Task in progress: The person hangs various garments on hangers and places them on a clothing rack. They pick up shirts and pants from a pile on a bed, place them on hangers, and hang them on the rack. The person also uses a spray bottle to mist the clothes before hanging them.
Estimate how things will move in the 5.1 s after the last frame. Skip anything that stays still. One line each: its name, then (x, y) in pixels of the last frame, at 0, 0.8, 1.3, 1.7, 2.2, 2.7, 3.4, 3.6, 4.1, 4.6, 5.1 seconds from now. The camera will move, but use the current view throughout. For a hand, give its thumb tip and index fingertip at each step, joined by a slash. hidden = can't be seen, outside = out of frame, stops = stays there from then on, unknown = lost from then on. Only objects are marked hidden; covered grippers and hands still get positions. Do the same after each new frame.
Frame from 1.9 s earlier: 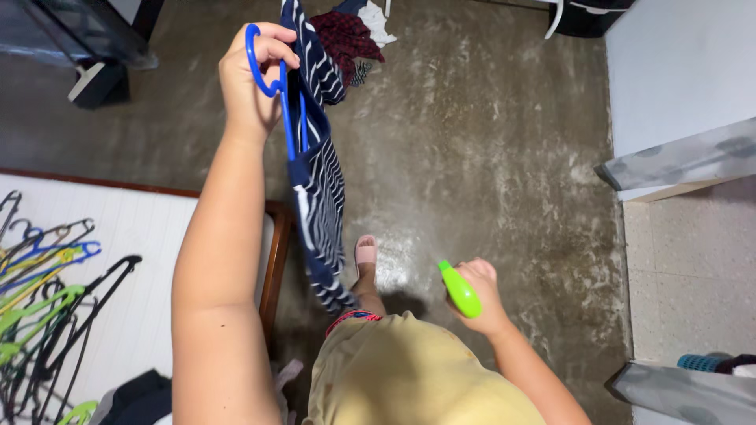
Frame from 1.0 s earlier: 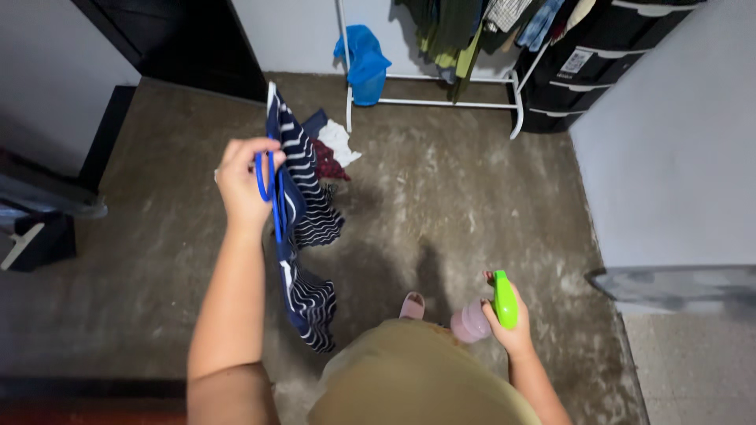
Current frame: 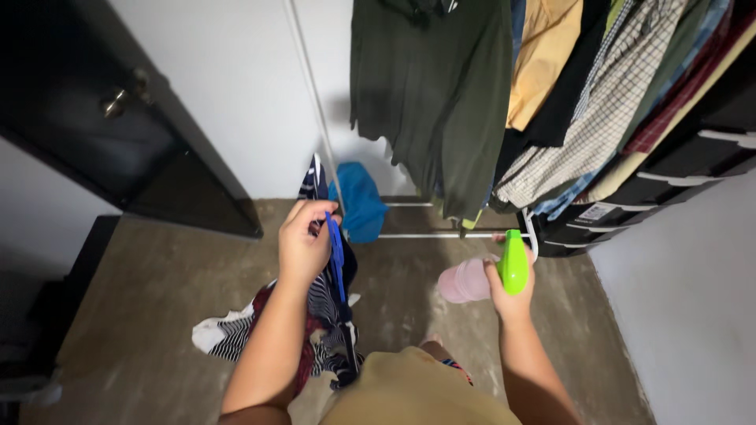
navy striped shirt on blue hanger: (334, 266) (377, 135) (378, 126) (380, 142) (377, 159) (398, 157) (401, 167) (408, 175) (416, 122) hidden hidden
pink spray bottle with green nozzle: (484, 275) (483, 273) (489, 241) (437, 167) (430, 166) (462, 169) (502, 343) (476, 398) outside outside (460, 414)
black plastic hanger: hidden (424, 18) (424, 18) (424, 18) (405, 58) (444, 48) (536, 210) (551, 315) (706, 420) outside outside
left hand: (337, 216)/(333, 206) outside outside (391, 19)/outside (395, 27)/(380, 6) (398, 42)/(386, 22) (431, 76)/(416, 48) (447, 92)/(442, 61) (448, 176)/(433, 156) (469, 277)/(469, 267) (527, 416)/outside
right hand: (487, 264)/(502, 242) (481, 258)/(488, 235) (489, 233)/(480, 190) (427, 137)/(401, 81) (415, 130)/(410, 95) (481, 112)/(456, 90) (503, 320)/(515, 297) (524, 364)/(540, 357) outside (490, 415)/outside (497, 393)/(525, 414)

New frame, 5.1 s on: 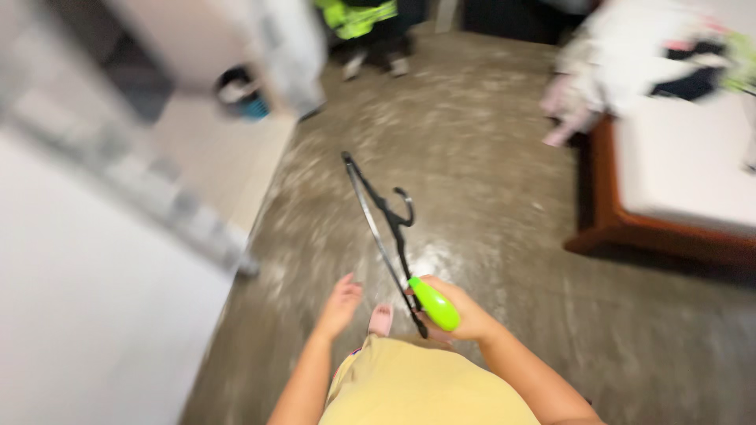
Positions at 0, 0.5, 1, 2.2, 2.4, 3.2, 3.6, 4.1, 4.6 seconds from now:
pink spray bottle with green nozzle: (433, 311) (439, 252) (534, 183) (702, 116) (695, 129) (705, 128) stops
black plastic hanger: (387, 236) (469, 165) (485, 96) outside outside (731, 75) (706, 91) (730, 19) outside
white collared shirt: (608, 53) (608, 53) (608, 53) (608, 53) (608, 53) (607, 69) (607, 70) (633, 34) outside
left hand: (358, 289)/(350, 271) (444, 218)/(435, 194) (461, 126)/(465, 124) (629, 12)/(634, 12) outside (680, 16)/(676, 11) (684, 18)/(681, 15) outside outside
right hand: (421, 316)/(409, 292) (424, 238)/(441, 215) (519, 165)/(549, 151) (734, 83)/(737, 97) (704, 100)/(688, 133) (717, 73)/(714, 75) (693, 84)/(688, 88) (726, 26)/(722, 29) outside

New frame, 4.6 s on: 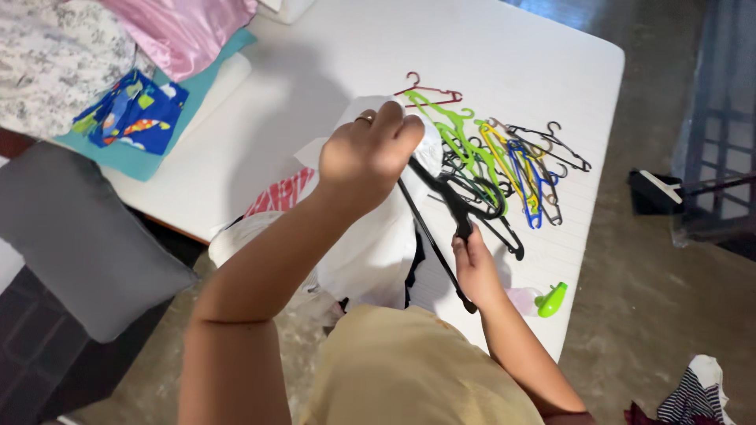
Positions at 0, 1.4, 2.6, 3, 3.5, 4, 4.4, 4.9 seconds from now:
black plastic hanger: (439, 218) (476, 262) (502, 180) (501, 201) (545, 159) (512, 193) (487, 209) (504, 211)
white collared shirt: (369, 224) (339, 244) (416, 224) (427, 238) (401, 176) (416, 213) (441, 230) (446, 235)
left hand: (395, 138)/(399, 134) (463, 251)/(492, 257) (442, 180)/(460, 154) (445, 265)/(449, 261) (474, 296)/(478, 283) (457, 265)/(462, 266) (486, 293)/(479, 288) (450, 246)/(425, 217)
right hand: (459, 239)/(457, 230) (491, 258)/(476, 253) (552, 252)/(571, 255) (573, 246)/(596, 240) (573, 242)/(585, 233) (518, 288)/(524, 272) (474, 315)/(492, 290) (494, 309)/(502, 295)

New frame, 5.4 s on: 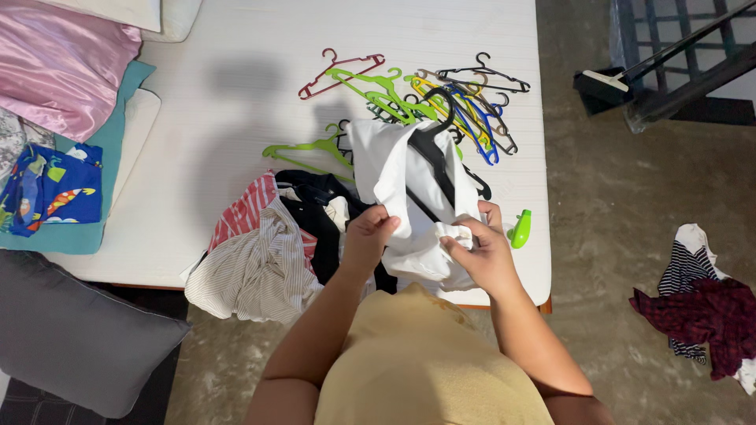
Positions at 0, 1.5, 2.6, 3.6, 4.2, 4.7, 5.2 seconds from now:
black plastic hanger: (430, 159) (418, 171) (406, 174) (404, 184) (395, 179) (387, 186) (397, 189)
white collared shirt: (413, 201) (396, 198) (385, 196) (373, 198) (378, 198) (351, 202) (370, 201)
left hand: (398, 221)/(394, 224) (421, 247)/(420, 242) (422, 251)/(421, 241) (423, 257)/(418, 254) (417, 261)/(418, 254) (400, 258)/(401, 251) (415, 258)/(416, 251)
right hand: (443, 245)/(449, 230) (434, 249)/(436, 233) (431, 253)/(432, 240) (432, 262)/(434, 252) (430, 262)/(428, 245) (421, 260)/(423, 247) (433, 259)/(435, 249)

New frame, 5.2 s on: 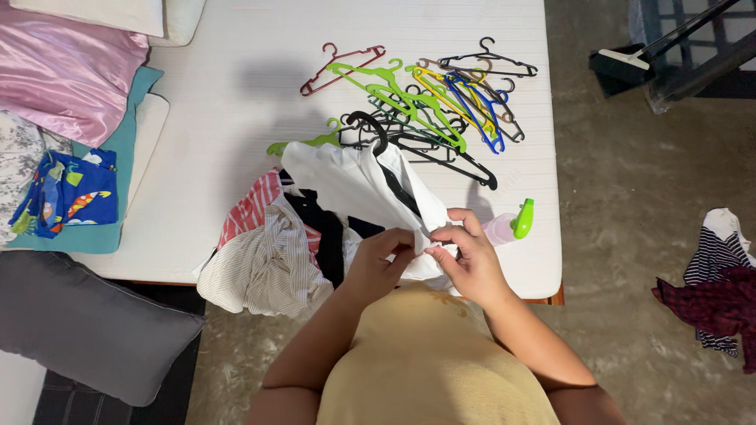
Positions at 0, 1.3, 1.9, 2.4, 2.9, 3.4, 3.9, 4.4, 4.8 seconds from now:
black plastic hanger: (393, 181) (413, 194) (459, 248) outside outside outside outside outside outside
white collared shirt: (366, 195) (372, 207) (406, 229) (591, 422) outside outside outside outside outside
left hand: (413, 250)/(414, 244) (429, 272)/(429, 263) (436, 324)/(438, 316) (586, 386)/(624, 382) outside outside outside outside outside
right hand: (432, 251)/(433, 241) (443, 261)/(444, 249) (450, 327)/(454, 316) outside outside outside outside outside outside

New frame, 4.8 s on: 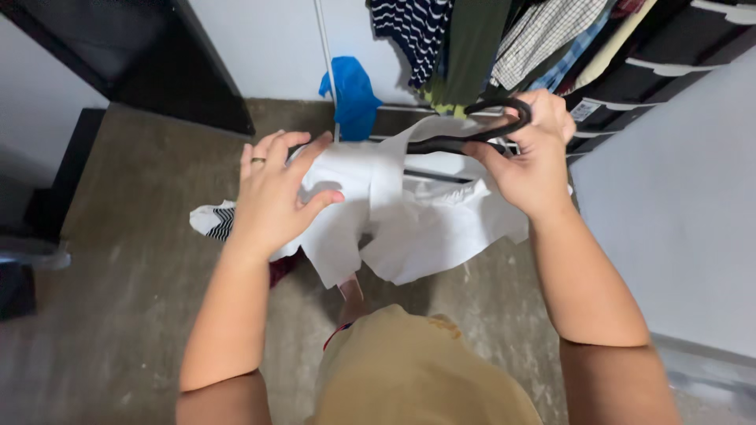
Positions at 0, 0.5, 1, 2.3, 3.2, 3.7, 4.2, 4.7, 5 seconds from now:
black plastic hanger: (449, 150) (349, 98) outside hidden hidden hidden hidden hidden hidden
white collared shirt: (402, 207) (362, 163) (420, 123) outside hidden hidden hidden hidden hidden
left hand: (331, 187)/(320, 150) (314, 116)/(302, 80) (278, 151)/(268, 130) (349, 209)/(330, 212) (501, 412)/outside outside outside outside outside
right hand: (464, 151)/(482, 136) (351, 104)/(364, 96) outside (445, 119)/(443, 112) (400, 311)/(385, 317) outside outside outside outside

